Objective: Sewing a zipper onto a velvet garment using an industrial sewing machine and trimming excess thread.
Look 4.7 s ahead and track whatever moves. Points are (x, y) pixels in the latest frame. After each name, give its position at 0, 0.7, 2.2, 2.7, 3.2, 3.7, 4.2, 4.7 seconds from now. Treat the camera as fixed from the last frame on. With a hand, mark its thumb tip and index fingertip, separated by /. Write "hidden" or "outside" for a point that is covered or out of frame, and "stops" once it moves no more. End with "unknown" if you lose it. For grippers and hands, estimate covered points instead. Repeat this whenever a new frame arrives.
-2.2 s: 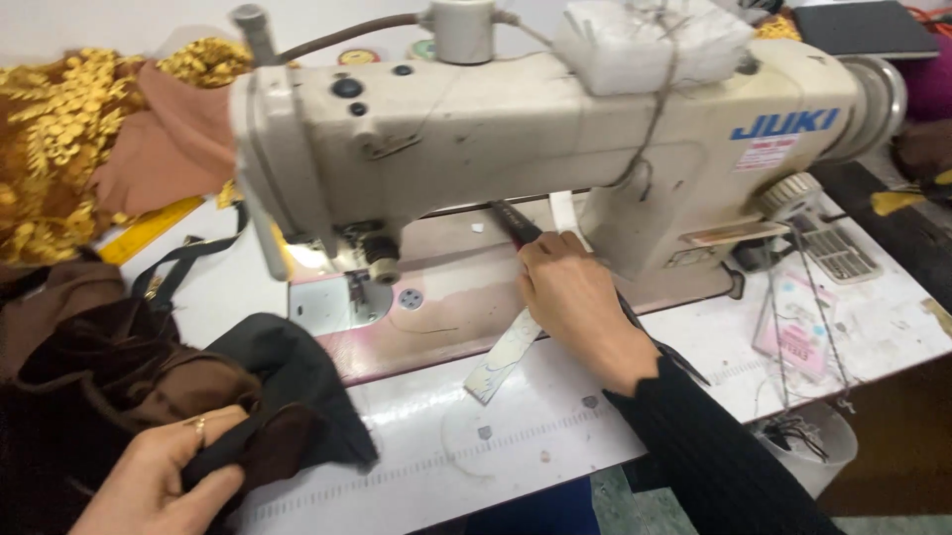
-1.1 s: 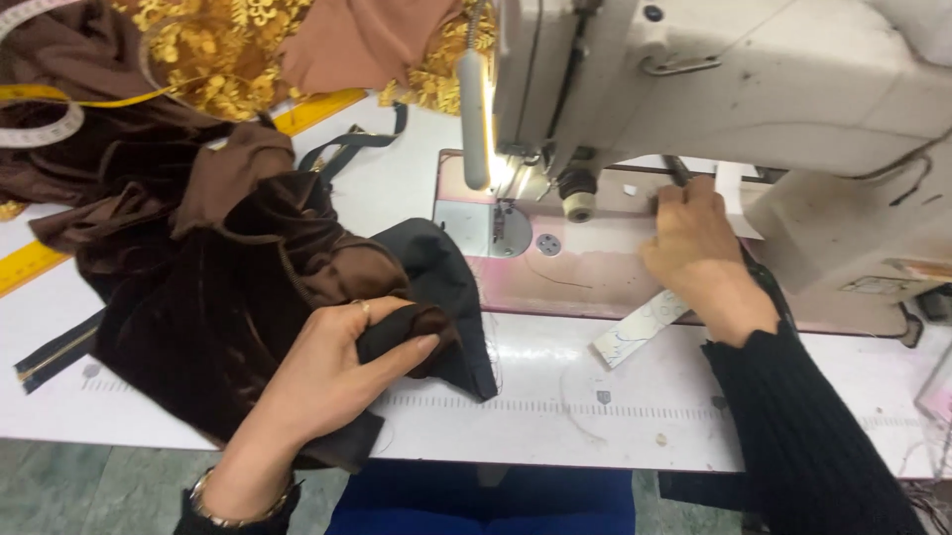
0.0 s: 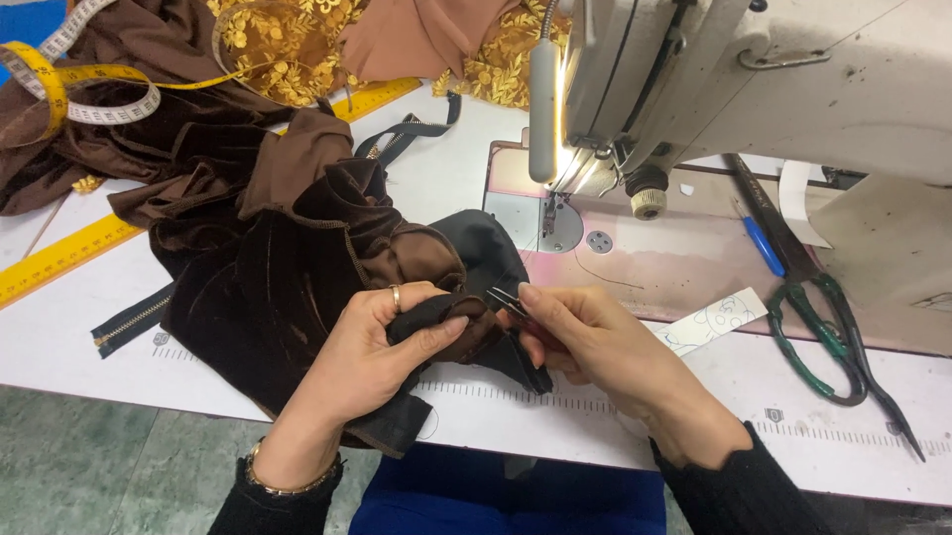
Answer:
brown velvet garment with black lining: (320, 275) (317, 278) (366, 300) (361, 297) (368, 287) (366, 285) (369, 275) (390, 283)
red thread snips: (524, 314) (541, 310) (668, 330) (707, 313) (724, 301) (741, 289) (757, 278) (667, 305)
left hand: (464, 321)/(454, 342) (468, 323)/(471, 313) (505, 530)/(524, 439) (614, 360)/(604, 328) (622, 290)/(609, 300) (616, 280)/(605, 289) (618, 290)/(595, 303) (627, 294)/(621, 303)
right hand: (520, 287)/(517, 351) (547, 284)/(513, 323) (625, 322)/(669, 354) (656, 306)/(668, 325) (719, 294)/(687, 301) (615, 311)/(619, 342) (707, 272)/(702, 243) (642, 312)/(643, 311)

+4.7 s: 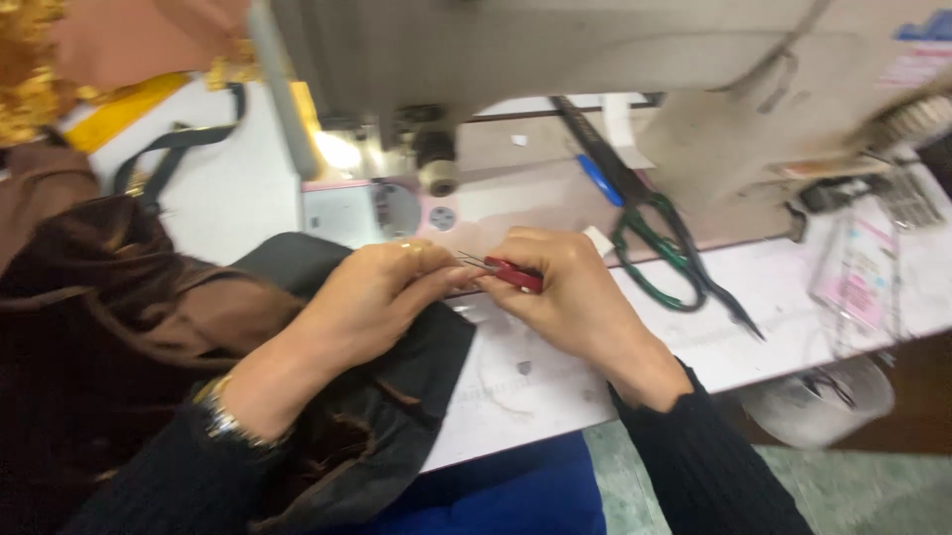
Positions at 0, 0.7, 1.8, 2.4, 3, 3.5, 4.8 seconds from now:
brown velvet garment with black lining: (164, 349) (394, 357) (391, 362) (158, 368) (72, 350) (57, 354) (339, 267)
red thread snips: (506, 272) (935, 386) outside (562, 296) (546, 243) stops
translucent plastic scrap cup on strings: (821, 398) (821, 398) (867, 412) (849, 409) stops
cream ribbed stitch-length dial: (910, 125) (910, 125) (910, 125) (910, 125) hidden hidden outside
left hand: (464, 272)/(466, 281) (429, 269)/(448, 279) (441, 285)/(452, 282) (433, 296)/(430, 302) (365, 214)/(347, 207) (376, 294)/(376, 288) (318, 212)/(326, 234)
right hand: (489, 283)/(487, 283) (896, 381)/(887, 378) outside (542, 310)/(537, 263) (437, 286)/(432, 278) (389, 251)/(360, 235) (891, 138)/outside

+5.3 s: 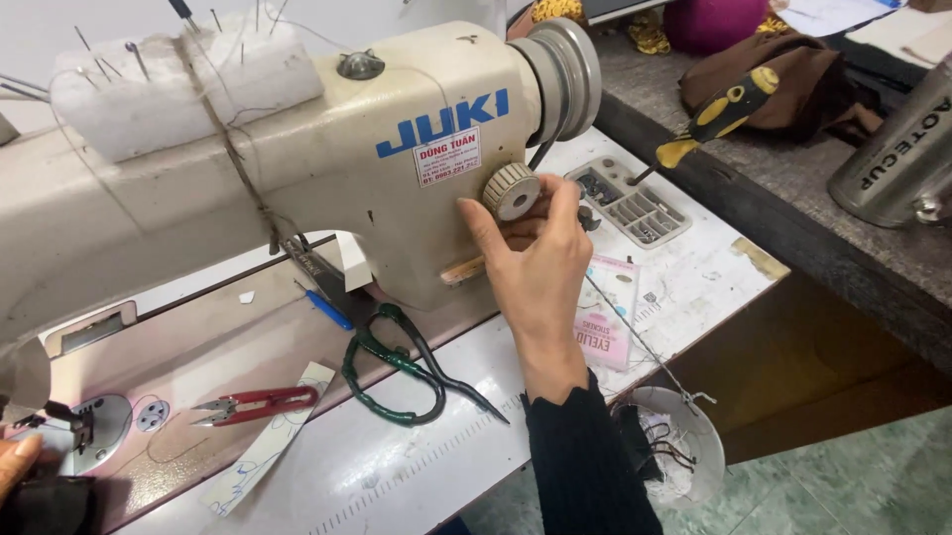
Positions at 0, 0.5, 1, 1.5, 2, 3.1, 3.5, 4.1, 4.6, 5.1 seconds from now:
brown velvet garment with black lining: (52, 508) (52, 508) (52, 508) outside outside outside outside outside outside outside
red thread snips: (257, 404) (257, 404) (257, 404) (257, 404) hidden (232, 409) (287, 329) (292, 332) stops
cream ribbed stitch-length dial: (510, 190) (512, 194) hidden hidden hidden (462, 212) stops
right hand: (462, 202)/(528, 186) (474, 200)/(521, 195) (215, 476)/(191, 455) outside (142, 500)/(111, 478) (203, 436)/(170, 413) (270, 345)/(260, 330) (221, 347)/(212, 341) outside outside

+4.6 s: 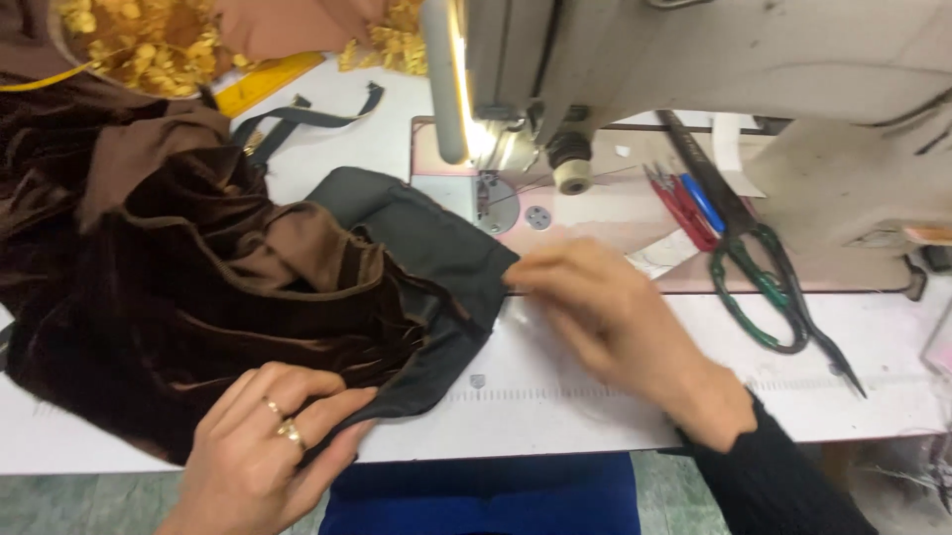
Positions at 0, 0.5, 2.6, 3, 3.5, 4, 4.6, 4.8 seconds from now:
brown velvet garment with black lining: (238, 297) (221, 295) (313, 293) (235, 279) (209, 293) (202, 280) (220, 371) (242, 338)
left hand: (369, 422)/(370, 395) (361, 426)/(360, 397) (338, 409)/(353, 379) (330, 462)/(313, 404) (306, 480)/(279, 397) (254, 396)/(262, 370) (366, 283)/(351, 272) (291, 218)/(288, 208)
right hand: (543, 298)/(510, 283) (434, 323)/(439, 314) (742, 360)/(713, 339) (500, 343)/(476, 332) (435, 324)/(397, 292) (424, 296)/(383, 254) (421, 286)/(373, 270) (414, 281)/(365, 262)

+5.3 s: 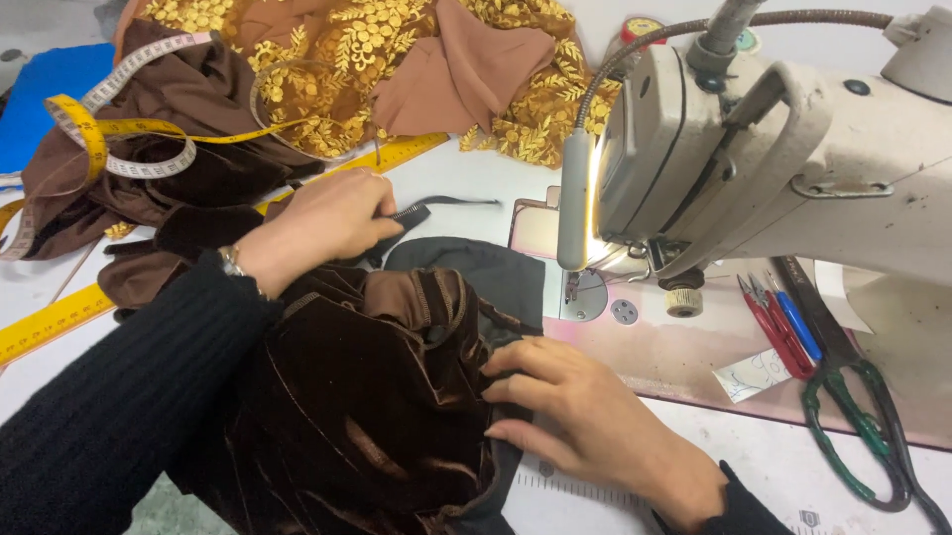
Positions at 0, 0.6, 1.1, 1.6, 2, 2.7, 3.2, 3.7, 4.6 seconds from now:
brown velvet garment with black lining: (350, 379) (343, 383) (340, 403) stops
black zipper with gold teeth: (394, 223) (455, 312) (599, 520) (579, 495) (589, 484) (630, 470) (630, 516) (581, 483) outside
left hand: (399, 226)/(378, 227) (347, 158)/(356, 177) (543, 420)/(523, 452) (490, 462)/(506, 409) (513, 477)/(519, 375) (566, 407)/(552, 415) (559, 462)/(602, 410) (546, 418)/(575, 424) outside/(756, 473)
right hand: (487, 430)/(487, 402) (504, 397)/(494, 390) (613, 441)/(586, 365) (679, 389)/(650, 383) (681, 387)/(650, 385) (703, 402)/(676, 401) (693, 404)/(659, 399) (694, 397)/(668, 386) (774, 531)/(687, 468)

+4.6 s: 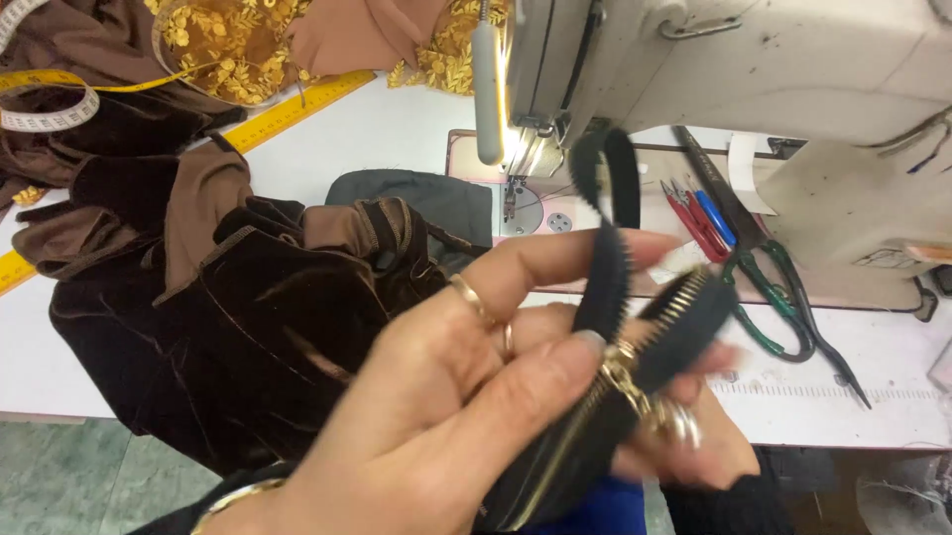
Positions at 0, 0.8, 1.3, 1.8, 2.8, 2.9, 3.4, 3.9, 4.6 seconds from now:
brown velvet garment with black lining: (253, 312) (253, 312) (253, 312) (253, 312) (337, 270) (339, 267) (351, 284) (347, 297) (346, 304)
black zipper with gold teeth: (613, 372) (557, 406) (592, 430) (631, 376) (557, 327) (556, 324) (527, 346) (524, 358) (534, 362)
left hand: (569, 338)/(616, 271) (554, 388)/(578, 368) (588, 438)/(607, 431) (512, 457)/(511, 464) (483, 226)/(490, 217) (485, 219)/(490, 219) (482, 231)/(461, 246) (488, 236)/(471, 245) (458, 205)/(460, 196)
right hand: (670, 363)/(602, 334) (562, 314)/(527, 280) (574, 295)/(548, 271) (586, 260)/(581, 262) (509, 238)/(502, 254) (509, 239)/(501, 256) (571, 225)/(574, 251) (498, 252)/(495, 240) (506, 234)/(503, 240)

